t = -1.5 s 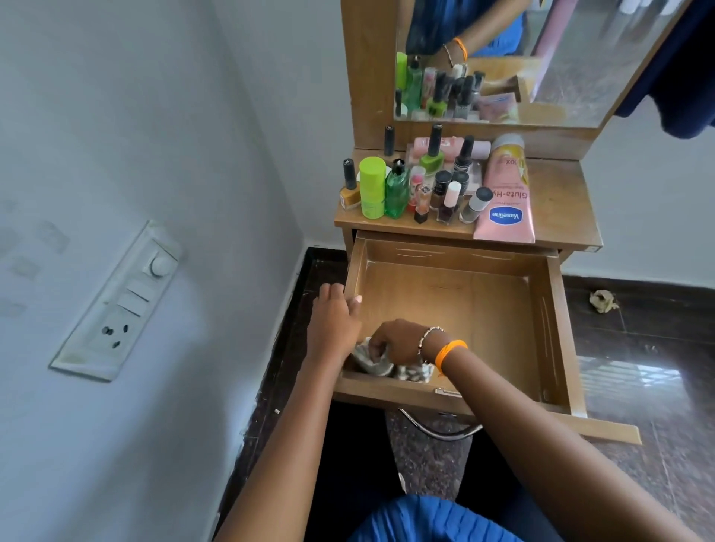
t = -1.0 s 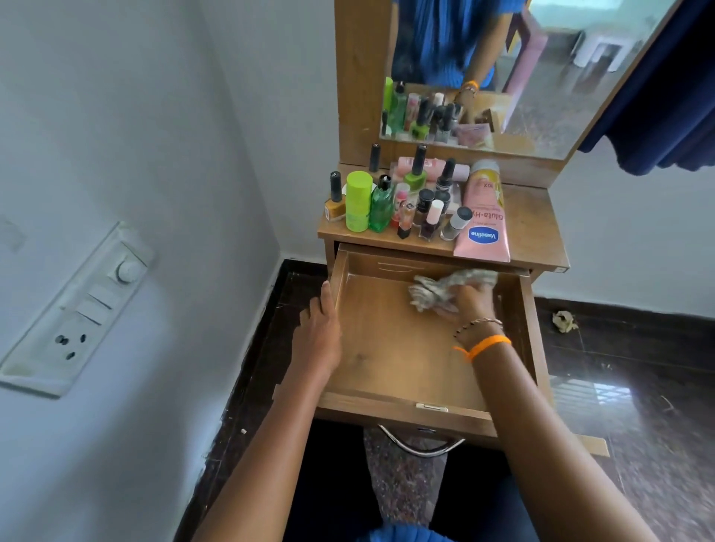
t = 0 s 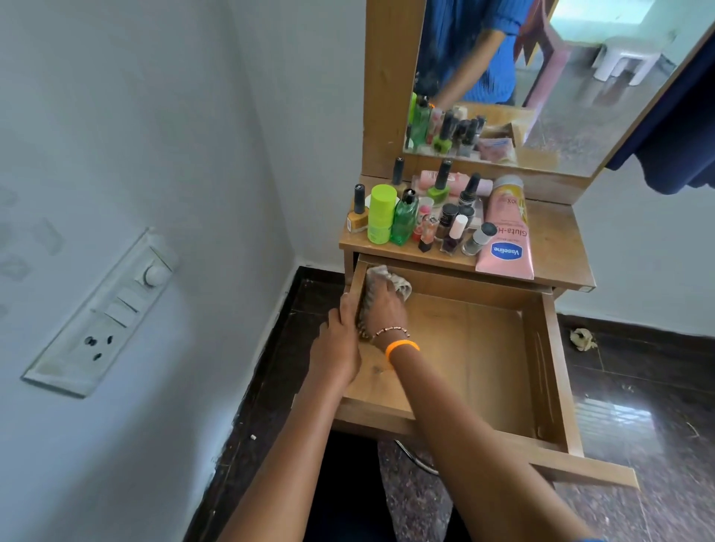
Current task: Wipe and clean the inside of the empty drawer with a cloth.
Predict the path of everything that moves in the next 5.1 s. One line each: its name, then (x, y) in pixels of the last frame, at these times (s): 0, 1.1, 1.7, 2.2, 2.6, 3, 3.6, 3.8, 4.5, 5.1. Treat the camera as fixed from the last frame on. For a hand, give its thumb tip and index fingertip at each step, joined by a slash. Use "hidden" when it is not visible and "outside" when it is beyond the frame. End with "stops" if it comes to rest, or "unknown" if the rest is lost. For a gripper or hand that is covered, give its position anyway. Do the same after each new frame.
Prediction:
green checked cloth: (382, 288) (387, 291) (461, 333) (530, 372) (517, 342) (513, 418) (527, 431) (424, 381) (360, 387) (492, 325)
left hand: (356, 336)/(344, 288) (352, 342)/(343, 290) (373, 340)/(347, 289) (423, 366)/(414, 335) (421, 365)/(416, 351) (418, 363)/(418, 352) (402, 359)/(416, 345) (368, 354)/(393, 329) (330, 355)/(334, 336) (344, 350)/(338, 308)
right hand: (364, 300)/(373, 276) (378, 309)/(366, 295) (489, 321)/(484, 319) (501, 403)/(496, 376) (507, 350)/(500, 336) (502, 399)/(484, 390) (520, 417)/(508, 399) (424, 362)/(416, 348) (350, 385)/(344, 372) (464, 326)/(491, 305)

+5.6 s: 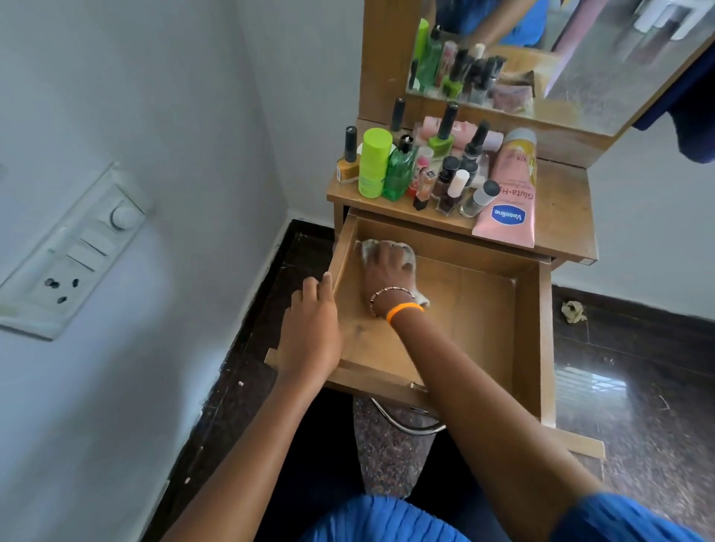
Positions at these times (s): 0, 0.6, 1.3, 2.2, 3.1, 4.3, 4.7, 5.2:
green checked cloth: (391, 264) (360, 321) (378, 263) (483, 378) (426, 375) (405, 333) (436, 260) (499, 388)
left hand: (326, 309)/(322, 263) (330, 316)/(324, 266) (323, 313)/(321, 266) (316, 315)/(321, 269) (302, 317)/(321, 273) (320, 309)/(330, 302) (334, 318)/(351, 327) (337, 320)/(353, 331)
right hand: (372, 279)/(370, 245) (354, 333)/(341, 310) (354, 284)/(358, 248) (477, 353)/(488, 312) (389, 356)/(409, 372) (405, 313)/(393, 306) (424, 293)/(429, 292) (498, 360)/(498, 359)

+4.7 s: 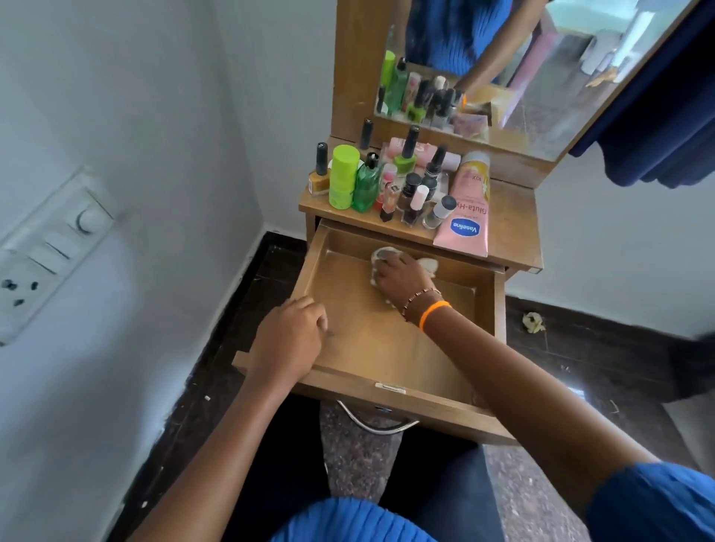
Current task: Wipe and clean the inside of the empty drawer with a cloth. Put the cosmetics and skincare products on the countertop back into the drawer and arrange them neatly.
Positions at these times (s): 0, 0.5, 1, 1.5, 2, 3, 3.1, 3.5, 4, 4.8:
green checked cloth: (402, 268) (459, 389) (327, 359) (457, 385) (402, 310) (546, 212) (534, 197) (514, 205) (523, 203) (523, 203)
pink Vaseline tube: (468, 207) (468, 207) (468, 207) (468, 207) (468, 207) (468, 207) (468, 207) (468, 207) (468, 207) (485, 224)
left hand: (304, 321)/(320, 330) (306, 323)/(322, 334) (299, 316)/(319, 312) (330, 323)/(341, 329) (400, 302)/(402, 289) (431, 274)/(450, 278) (442, 273)/(460, 277) (446, 266)/(461, 268) (438, 262)/(444, 252) (444, 256)/(445, 250)
right hand: (391, 300)/(396, 299) (458, 362)/(459, 362) (326, 346)/(307, 343) (460, 361)/(444, 358) (421, 315)/(457, 279) (545, 228)/(551, 192) (538, 216)/(544, 177) (513, 211)/(511, 197) (532, 213)/(529, 203) (487, 269)/(497, 269)

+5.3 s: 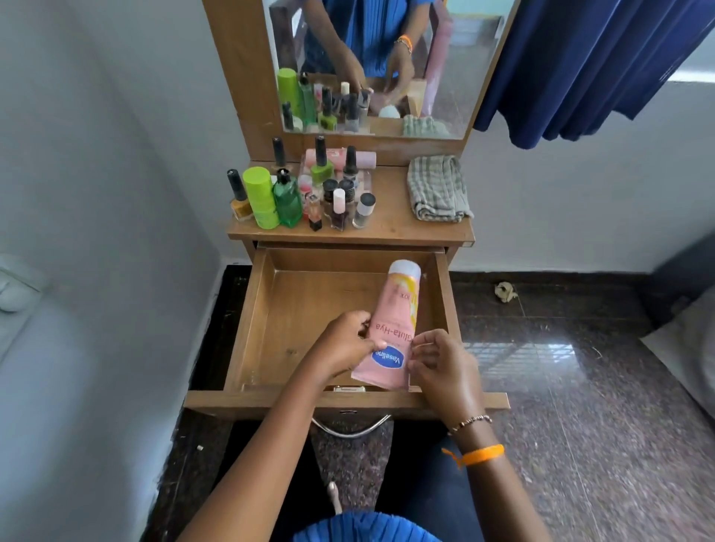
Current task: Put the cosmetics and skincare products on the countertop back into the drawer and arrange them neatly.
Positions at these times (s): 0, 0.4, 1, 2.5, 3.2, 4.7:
pink Vaseline tube: (392, 326) (402, 316) (412, 310) (384, 299) stops
small pink bottle: (341, 159) (341, 159) (341, 159) (343, 156) (367, 274) (357, 273)
left hand: (384, 345)/(381, 332) (398, 335)/(385, 296) (389, 332)/(391, 294) (325, 264)/(340, 251) (323, 286)/(338, 278) (323, 284)/(335, 262)
right hand: (413, 365)/(410, 349) (407, 352)/(401, 336) (408, 348)/(412, 317) (376, 166)/(369, 156) (410, 291)/(395, 270) (378, 170)/(374, 159)

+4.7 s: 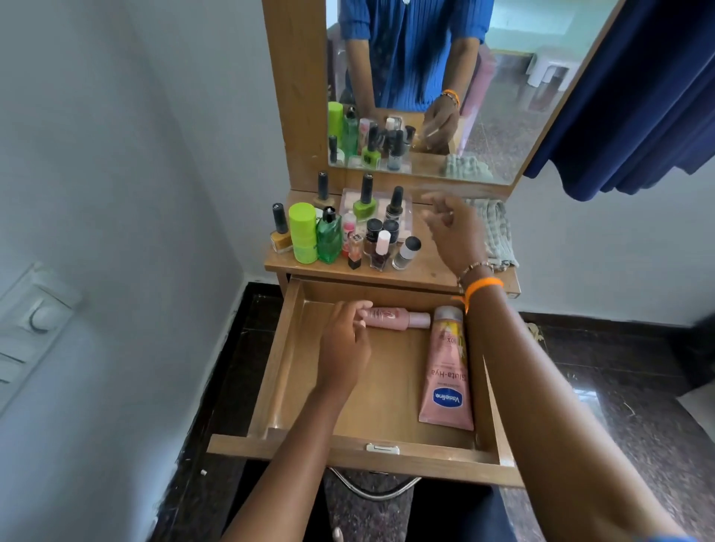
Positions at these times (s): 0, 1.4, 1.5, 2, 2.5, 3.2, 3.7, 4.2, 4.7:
green nail polish bottle: (364, 201) (420, 197) (438, 206) hidden hidden (437, 214) stops
clear plastic box of false nails: (377, 213) (377, 213) (377, 213) (377, 213) (374, 211) (389, 172) (371, 337) (383, 359) (385, 360)
left hand: (357, 324)/(371, 302) (370, 326)/(386, 321) (371, 326)/(386, 322) (355, 302)/(366, 290) (360, 272)/(373, 257) (356, 283)/(378, 286) (351, 351)/(354, 333) (362, 368)/(361, 342) (366, 379)/(360, 353)
right hand: (425, 213)/(421, 201) (432, 183)/(427, 182) (450, 194)/(441, 193) (402, 227)/(400, 202) (407, 238)/(396, 207) (428, 184)/(429, 174) (414, 371)/(396, 337) (414, 387)/(394, 365) (411, 385)/(391, 356)

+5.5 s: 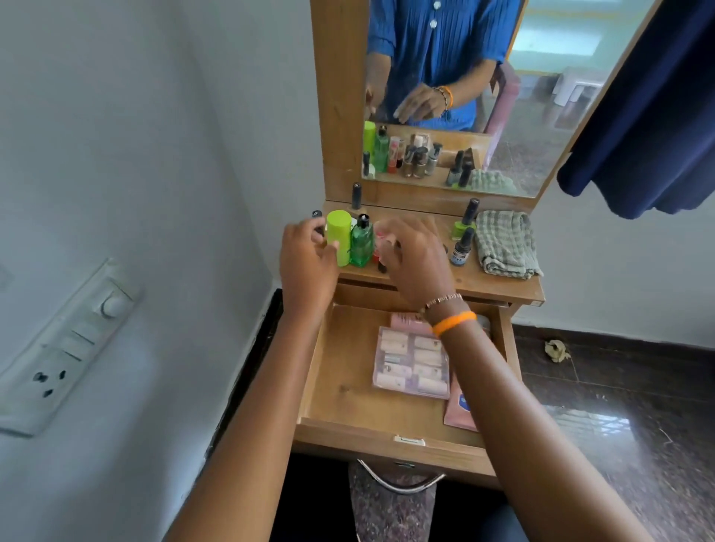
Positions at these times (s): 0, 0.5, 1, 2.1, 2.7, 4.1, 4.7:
lime green cylindrical bottle: (337, 237) (341, 238) (341, 314) (342, 300) (343, 297) (338, 301) (338, 301)
dark green glass bottle: (361, 242) (362, 245) (367, 323) (364, 311) (365, 302) (358, 306) (358, 306)
mustard yellow nail polish bottle: (317, 224) (317, 224) (317, 224) (317, 224) (317, 224) (310, 221) (315, 398)
beige nail polish bottle: (356, 203) (356, 203) (356, 203) (356, 203) (356, 203) (349, 194) (334, 402)
left hand: (332, 237)/(323, 217) (349, 228)/(334, 213) (342, 305)/(339, 287) (342, 308)/(325, 285) (336, 304)/(324, 287) (305, 211)/(308, 201) (318, 375)/(323, 369)
right hand: (389, 239)/(383, 238) (373, 228)/(361, 216) (367, 311)/(369, 303) (363, 321)/(374, 305) (363, 312)/(378, 303) (372, 187)/(357, 179) (341, 383)/(340, 383)

